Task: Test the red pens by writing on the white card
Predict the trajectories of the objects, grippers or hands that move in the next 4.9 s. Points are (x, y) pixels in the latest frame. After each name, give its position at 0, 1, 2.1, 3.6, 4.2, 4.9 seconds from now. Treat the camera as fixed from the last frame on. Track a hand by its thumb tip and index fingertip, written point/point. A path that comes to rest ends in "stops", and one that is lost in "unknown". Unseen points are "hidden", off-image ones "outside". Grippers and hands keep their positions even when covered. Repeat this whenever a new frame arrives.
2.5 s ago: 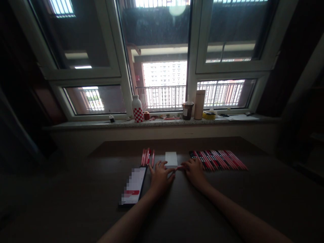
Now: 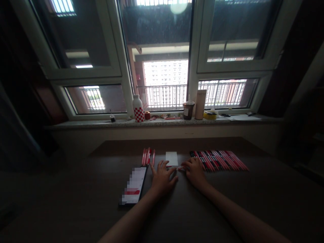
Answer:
left hand: (177, 177)/(176, 169) (177, 177)/(176, 167) (177, 176)/(177, 168) (171, 170)/(170, 170) (172, 171)/(172, 172) (174, 171)/(174, 171)

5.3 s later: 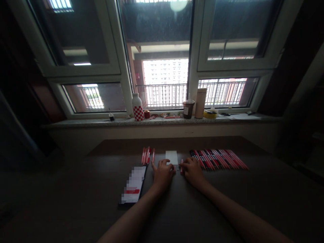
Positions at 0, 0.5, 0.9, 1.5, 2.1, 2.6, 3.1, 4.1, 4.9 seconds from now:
thin pen refill: hidden hidden hidden (167, 163) (173, 166) stops
left hand: (174, 170)/(174, 170) (174, 170)/(174, 169) (168, 166)/(168, 163) (165, 166)/(165, 165) (170, 166)/(171, 167) (172, 167)/(173, 168) (171, 167)/(173, 167) (166, 165)/(168, 165) (163, 167)/(167, 165)

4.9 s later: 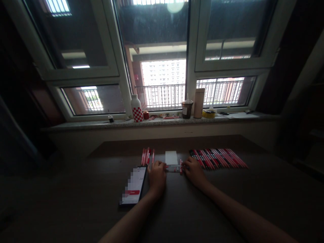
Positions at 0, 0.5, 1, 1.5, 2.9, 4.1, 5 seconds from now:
right hand: (185, 166)/(182, 167) (186, 165)/(183, 165) (185, 164)/(183, 165) (185, 164)/(183, 165) (186, 164)/(183, 164) (185, 164)/(183, 165) (184, 165)/(181, 160)

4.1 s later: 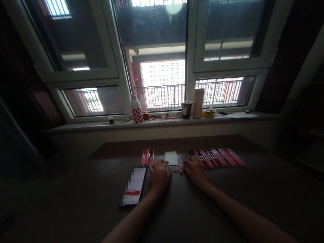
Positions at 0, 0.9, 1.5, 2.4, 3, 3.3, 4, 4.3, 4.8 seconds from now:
left hand: (170, 168)/(169, 163) (169, 168)/(168, 169) (170, 171)/(169, 170) (170, 172)/(162, 162) (170, 173)/(163, 167) stops
right hand: (185, 165)/(183, 165) (185, 165)/(181, 160) (184, 165)/(181, 161) (186, 167)/(181, 161) (186, 169)/(182, 162) (186, 169)/(182, 161) (178, 170)/(177, 165) stops

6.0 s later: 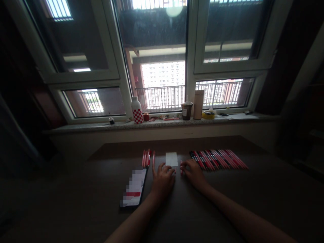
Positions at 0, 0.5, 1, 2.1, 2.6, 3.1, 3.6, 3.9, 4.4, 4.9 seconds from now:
left hand: (174, 176)/(176, 171) (176, 177)/(179, 173) (173, 174)/(177, 172) (173, 168)/(175, 168) (173, 167)/(174, 168) (173, 168)/(175, 169) stops

